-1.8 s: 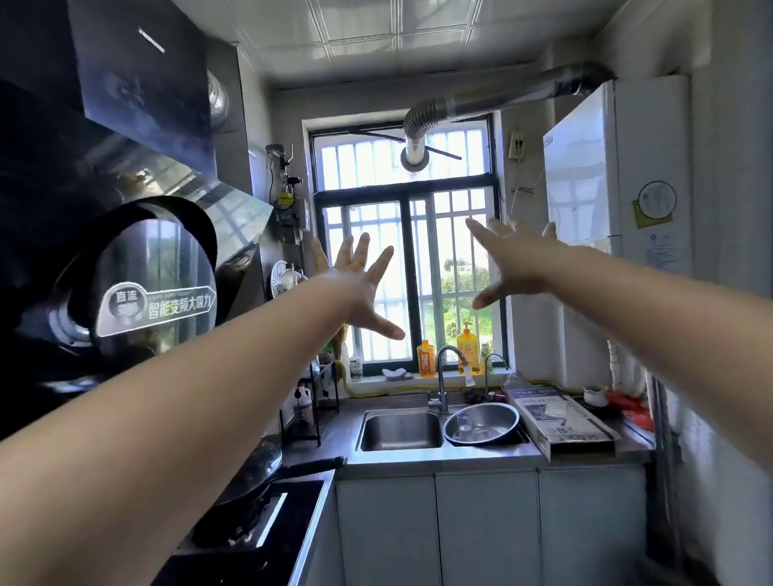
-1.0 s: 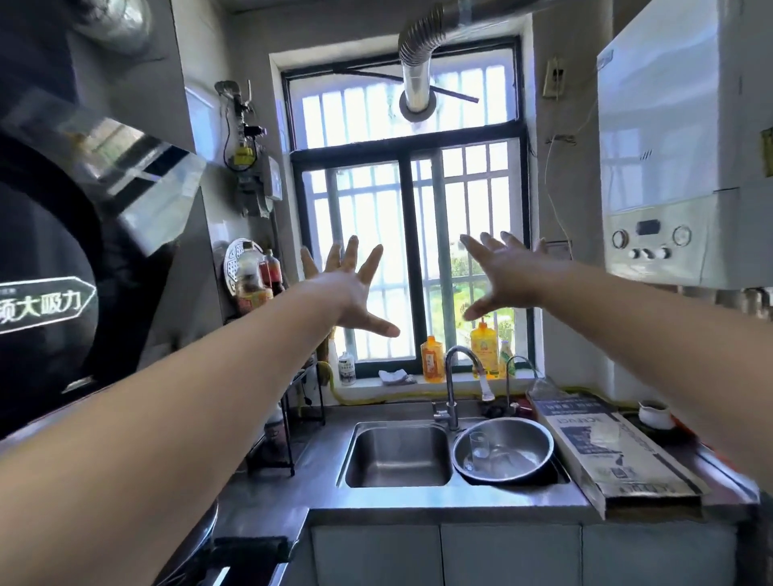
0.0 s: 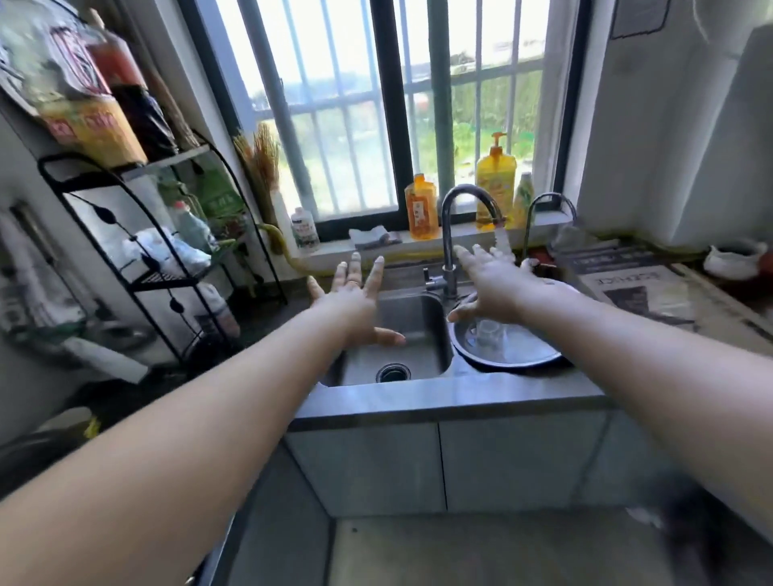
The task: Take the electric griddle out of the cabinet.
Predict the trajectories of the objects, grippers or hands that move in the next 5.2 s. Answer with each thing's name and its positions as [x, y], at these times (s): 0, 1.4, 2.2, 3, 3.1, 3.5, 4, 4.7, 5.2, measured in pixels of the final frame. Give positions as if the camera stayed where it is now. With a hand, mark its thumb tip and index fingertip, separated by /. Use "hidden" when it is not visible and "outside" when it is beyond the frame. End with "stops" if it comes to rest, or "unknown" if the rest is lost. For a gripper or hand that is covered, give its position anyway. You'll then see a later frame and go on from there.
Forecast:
grey-green cabinet door: [374, 470] [361, 460] [293, 510] [236, 551] stops
red and black electric griddle: hidden hidden [397, 439] [397, 439] [397, 439] [397, 439] [397, 439] [402, 499] [408, 529]
white foam packaging holder: hidden hidden [399, 465] [399, 465] [399, 465] [399, 465] [399, 465] [399, 522] [401, 559]
black power plug with cord: hidden hidden hidden hidden hidden hidden hidden [465, 543] outside
left hand: [407, 335]/[376, 253] [403, 426]/[406, 431] [290, 581]/[293, 554] [351, 555]/[338, 537] [377, 539]/[358, 525] [386, 495]/[387, 500] [389, 497]/[390, 504] [417, 525]/[429, 538] [422, 575]/outside
right hand: [446, 316]/[459, 241] [432, 461]/[446, 430] outside [401, 554]/[401, 524] [413, 540]/[413, 514] [410, 493]/[418, 465] [406, 492]/[424, 464] [413, 552]/[435, 528] [417, 558]/[435, 583]

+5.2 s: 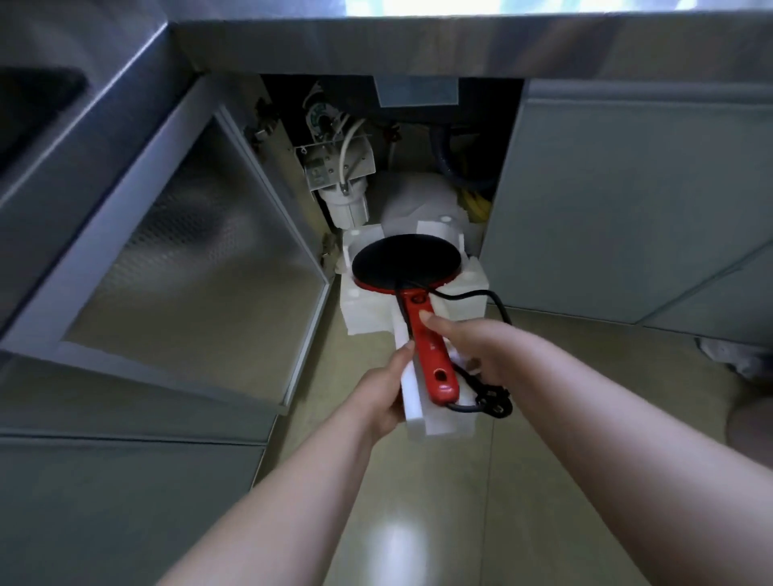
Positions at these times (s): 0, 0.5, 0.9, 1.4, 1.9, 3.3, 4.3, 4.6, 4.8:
grey-green cabinet door: [193, 266] [193, 266] [193, 266] [227, 273] [272, 256] [356, 222] [389, 250] stops
red and black electric griddle: [413, 280] [383, 311] [340, 291] [339, 231] outside outside hidden hidden hidden
white foam packaging holder: [393, 308] [344, 363] [278, 370] [244, 335] [263, 37] outside hidden hidden hidden
black power plug with cord: [493, 400] [485, 510] [471, 576] outside [622, 437] [729, 7] outside hidden hidden
left hand: [420, 336]/[431, 360] [384, 407]/[405, 433] [140, 353]/[94, 371] [152, 372]/[96, 363] [225, 327]/[232, 334] [473, 128]/[476, 102] unknown
right hand: [419, 311]/[437, 349] [365, 401]/[378, 427] [308, 438]/[334, 438] [306, 443]/[336, 440] [344, 167]/[387, 219] outside unknown

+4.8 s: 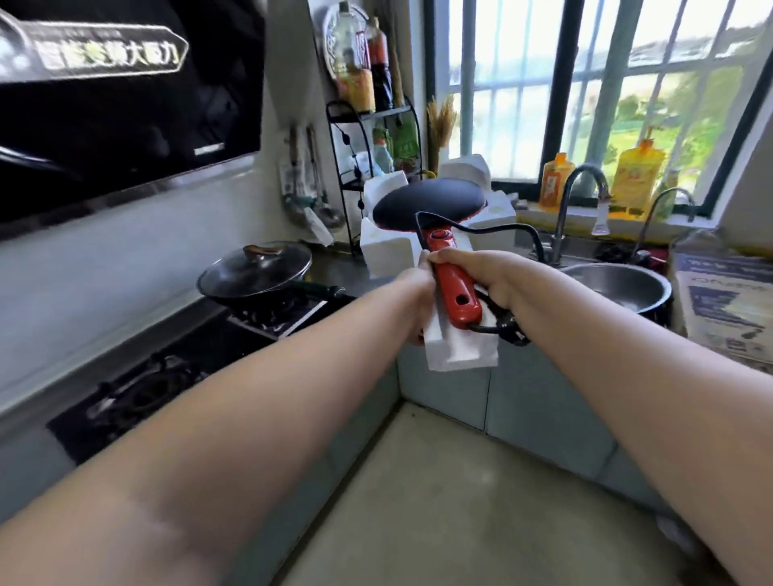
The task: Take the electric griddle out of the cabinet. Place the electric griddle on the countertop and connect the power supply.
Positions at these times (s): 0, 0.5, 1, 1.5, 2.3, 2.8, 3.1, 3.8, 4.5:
red and black electric griddle: [434, 221] [101, 283] outside hidden outside outside outside outside outside
white foam packaging holder: [407, 245] [98, 321] outside hidden outside outside outside outside outside
black power plug with cord: [513, 332] [237, 426] outside hidden outside outside outside outside outside
left hand: [429, 246]/[466, 279] [86, 334]/[124, 381] unknown
right hand: [425, 253]/[442, 274] [58, 348]/[104, 367] unknown

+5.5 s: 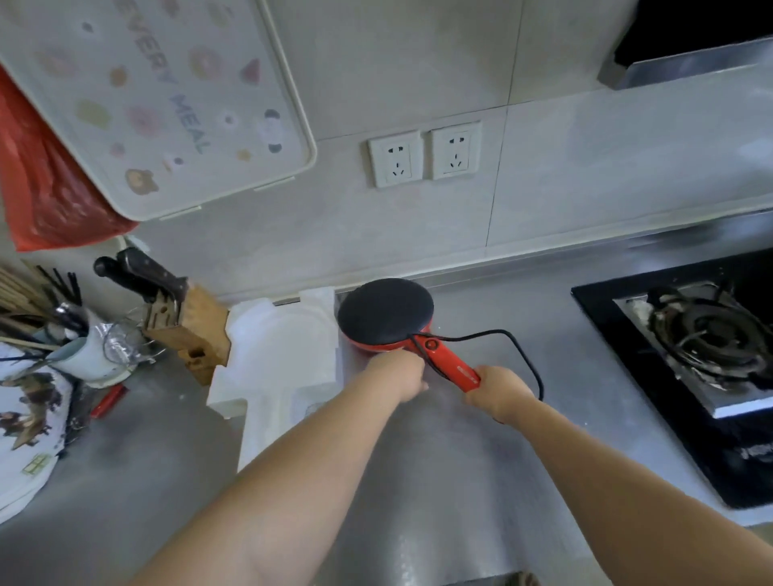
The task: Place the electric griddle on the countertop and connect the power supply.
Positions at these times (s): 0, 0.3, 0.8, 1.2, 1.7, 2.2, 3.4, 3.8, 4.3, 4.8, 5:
red and black electric griddle: [399, 324] [415, 321] [423, 326] [422, 317] [422, 317] [422, 317] [422, 317] [422, 317] [422, 317] [411, 328] [410, 330]
black power plug with cord: hidden hidden [520, 408] [527, 384] [513, 264] [484, 212] [461, 170] [459, 165] stops
left hand: [426, 381]/[414, 375] [450, 369]/[439, 371] [441, 361]/[449, 365] [441, 346]/[455, 344] [445, 304]/[457, 304] [480, 216]/[467, 215] [454, 171]/[451, 175] [454, 161]/[442, 175] [457, 167]/[456, 181] [470, 380]/[471, 353] [463, 365]/[470, 358]
right hand: [472, 398]/[471, 393] [488, 388]/[486, 381] [482, 387]/[494, 378] [506, 370]/[486, 355] [499, 288]/[485, 269] [471, 228]/[467, 231] [464, 172]/[460, 190] [460, 166]/[464, 185] [454, 169]/[465, 189] [495, 361]/[496, 363] [511, 406]/[507, 392]

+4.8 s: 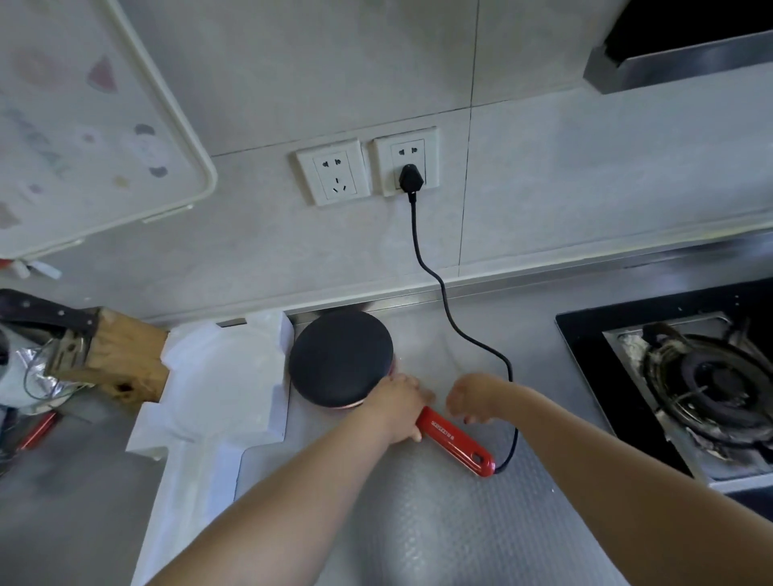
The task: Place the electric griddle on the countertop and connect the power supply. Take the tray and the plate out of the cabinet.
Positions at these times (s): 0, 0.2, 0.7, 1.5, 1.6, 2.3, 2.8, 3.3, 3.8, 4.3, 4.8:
red and black electric griddle: [356, 369] [358, 369] [366, 354] stops
left hand: [419, 434]/[427, 397] [416, 413]/[427, 401] [442, 356]/[443, 344] [418, 376]/[418, 334] [405, 398]/[406, 360] outside outside outside outside outside outside
right hand: [449, 414]/[454, 411] [462, 470]/[464, 445] [504, 359]/[485, 345] [478, 370]/[467, 341] [469, 391]/[459, 362] outside outside outside outside outside outside

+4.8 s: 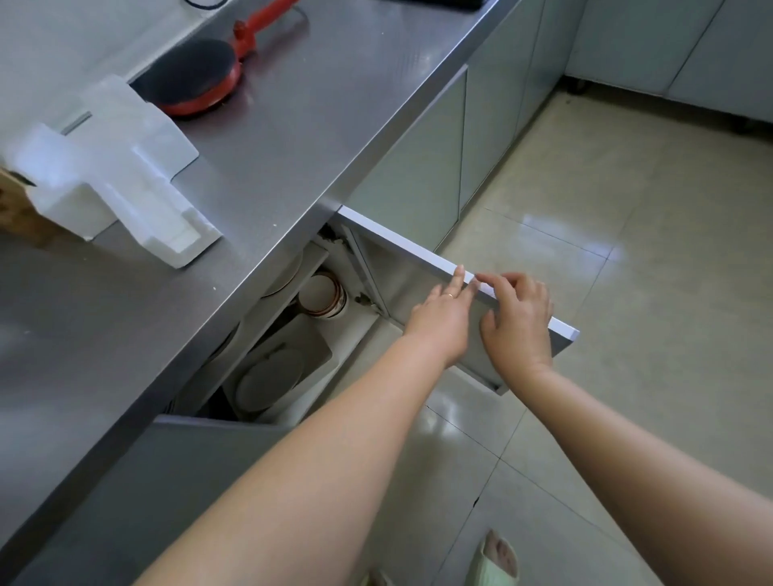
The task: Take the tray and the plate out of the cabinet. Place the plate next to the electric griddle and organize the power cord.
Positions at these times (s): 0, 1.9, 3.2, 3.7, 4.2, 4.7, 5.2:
grey-green cabinet door: [429, 296] [438, 315] [438, 315] [438, 315] [438, 315] [438, 315] [452, 313]
white tray holding plate and whisk: [278, 370] [316, 367] [273, 434] [40, 411] [22, 343] [10, 340] [10, 340]
left hand: [443, 323]/[476, 276] [284, 394]/[298, 389] [192, 583]/[213, 533] outside outside/[26, 448] outside/[11, 453] [269, 369]/[279, 365]
right hand: [500, 316]/[482, 277] [364, 376]/[364, 374] [420, 408]/[410, 423] [220, 335]/[202, 341] [147, 281]/[153, 290] [178, 278]/[192, 280] [434, 314]/[453, 298]

